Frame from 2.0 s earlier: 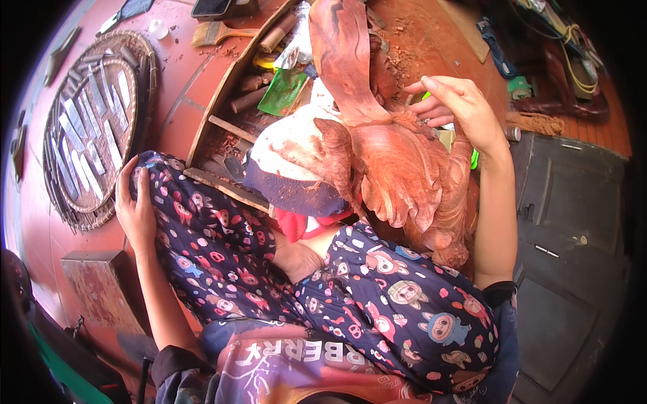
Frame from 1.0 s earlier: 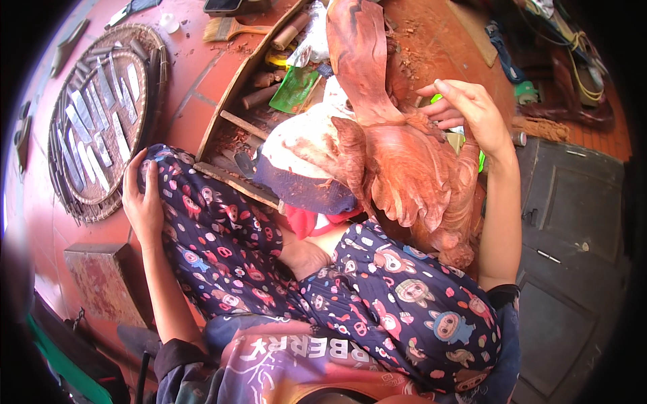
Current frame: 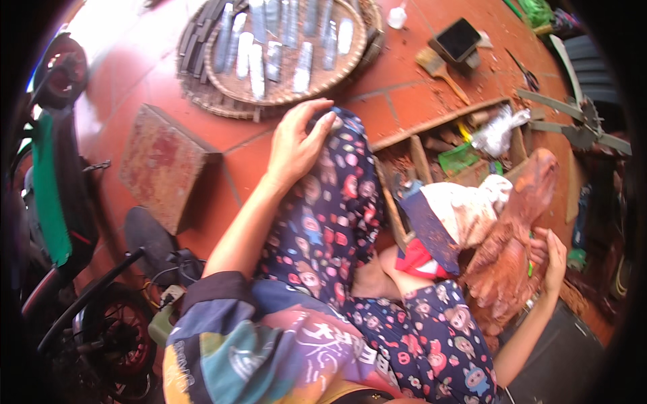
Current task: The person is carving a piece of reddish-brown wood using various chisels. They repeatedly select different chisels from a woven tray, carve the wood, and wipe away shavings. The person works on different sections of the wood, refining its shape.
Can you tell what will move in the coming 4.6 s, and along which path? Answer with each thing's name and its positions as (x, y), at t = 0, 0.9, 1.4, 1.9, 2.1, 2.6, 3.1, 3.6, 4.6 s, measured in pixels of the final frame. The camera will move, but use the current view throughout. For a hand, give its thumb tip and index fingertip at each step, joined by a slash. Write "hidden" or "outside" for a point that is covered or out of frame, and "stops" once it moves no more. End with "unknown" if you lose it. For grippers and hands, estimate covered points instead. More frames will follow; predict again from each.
dark flat steel carving blade: hidden outside hidden (568, 208) (565, 193) (535, 204) (528, 227) (528, 210) (544, 234)
left hand: (326, 113)/(322, 102) outside (604, 261)/(597, 224) (528, 241)/(522, 206) (520, 232)/(522, 197) (524, 199)/(548, 173) (523, 207)/(544, 184) (529, 202)/(538, 190) (542, 217)/(546, 208)
right hand: (550, 230)/(536, 229) (566, 225)/(582, 207) (613, 216)/(605, 197) (606, 198)/(575, 182) (574, 187)/(553, 177) (575, 151)/(549, 152) (575, 170)/(558, 148) (585, 160)/(559, 159) (615, 179)/(583, 179)

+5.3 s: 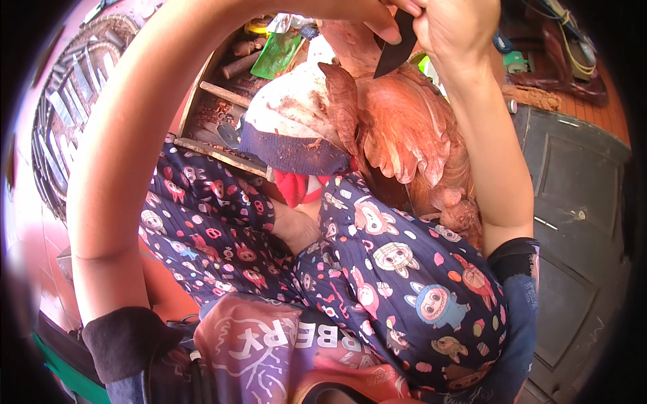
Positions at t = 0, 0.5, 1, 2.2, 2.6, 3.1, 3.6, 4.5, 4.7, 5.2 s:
dark flat steel carving blade: (400, 35) (380, 20) (378, 8) (368, 16) (361, 14) (366, 19) (357, 30) (510, 39) (475, 36) (460, 71)
left hand: (377, 25)/outside (386, 25)/outside (384, 0)/outside (374, 12)/outside (374, 29)/outside (362, 15)/outside (357, 30)/(370, 6) (435, 168)/(454, 136) (478, 241)/(507, 207) (483, 193)/(488, 106)

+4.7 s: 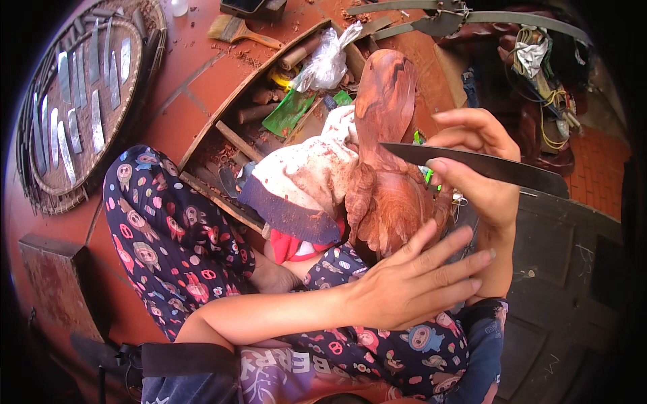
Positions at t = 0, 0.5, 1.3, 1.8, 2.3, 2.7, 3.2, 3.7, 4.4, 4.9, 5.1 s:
dark flat steel carving blade: (477, 166) (456, 186) (473, 125) (475, 131) (468, 182) (486, 212) (512, 144) (408, 122) (417, 112) (404, 105) (453, 95)
left hand: (441, 304)/(467, 281) (448, 269)/(469, 216) (468, 233)/(467, 143) (468, 247)/(465, 149) (441, 301)/(466, 234) (422, 301)/(444, 262) (408, 150)/(407, 132) (383, 151)/(411, 124) (393, 155)/(425, 127) (395, 142)/(429, 122) (393, 137)/(390, 108)
right hand: (440, 164)/(434, 130) (407, 177)/(396, 162) (405, 150)/(402, 141) (413, 155)/(409, 149) (445, 170)/(427, 148) (422, 186)/(440, 196) (453, 145)/(445, 143) (422, 141)/(408, 129) (414, 148)/(403, 126) (397, 149)/(397, 132) (456, 121)/(436, 104)

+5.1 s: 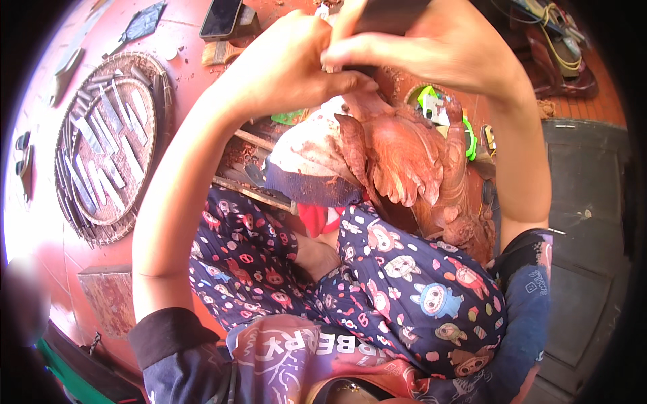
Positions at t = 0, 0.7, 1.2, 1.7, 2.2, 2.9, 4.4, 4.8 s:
dark flat steel carving blade: (379, 25) (360, 19) (354, 48) (345, 49) (343, 58) hidden (363, 67) (361, 55)
left hand: (362, 87)/(348, 64) (378, 80)/(379, 54) (365, 92)/(375, 54) (358, 92)/(357, 65) (359, 88)/(364, 63) (345, 72)/(349, 49) (364, 85)/(369, 65) (364, 94)/(359, 72)
right hand: (349, 40)/(348, 38) outside (328, 3)/(323, 32) (320, 12)/(314, 39) (313, 22)/(312, 49) (282, 8)/(278, 27) outside/(337, 30) (343, 1)/(329, 43)

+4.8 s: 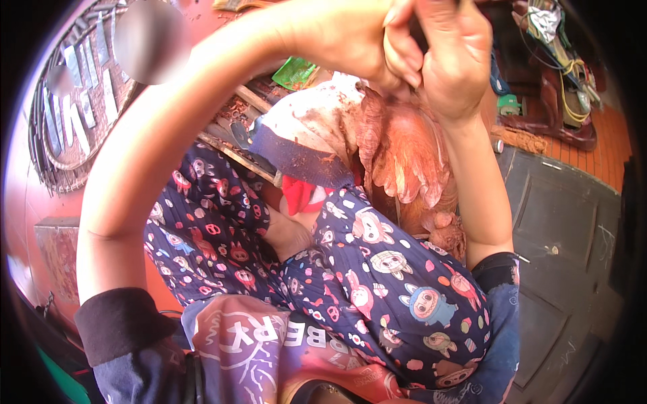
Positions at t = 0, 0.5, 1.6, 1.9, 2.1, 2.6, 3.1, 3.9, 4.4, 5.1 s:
dark flat steel carving blade: (418, 35) (379, 23) (436, 66) (434, 65) (429, 53) (425, 50) (437, 60) (436, 71) (441, 63) (443, 33)
left hand: (397, 76)/(399, 52) (386, 53)/(400, 33) (432, 72)/(422, 43) (428, 68)/(422, 38) (427, 64)/(416, 36) (433, 66)/(425, 45) (440, 74)/(433, 48) (433, 70)/(431, 42) (436, 71)/(438, 36) (426, 37)/(420, 6)
right hand: outside/(395, 10) outside/(353, 1) outside/(460, 10) outside outside outside outside/(451, 4) outside outside/(467, 0) unknown

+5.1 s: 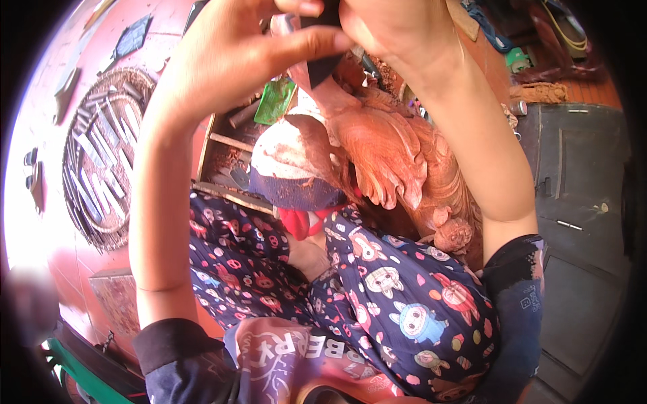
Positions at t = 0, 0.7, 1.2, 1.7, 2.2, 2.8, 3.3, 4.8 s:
dark flat steel carving blade: (323, 25) (344, 45) (472, 79) (447, 72) (439, 67) (430, 63) (415, 42) (420, 53)
left hand: (326, 35)/(310, 7) (348, 57)/(324, 1) (390, 131)/(372, 120) (473, 217)/(486, 144) (474, 187)/(450, 80) (470, 181)/(418, 64) (470, 165)/(413, 47) (472, 194)/(393, 58)

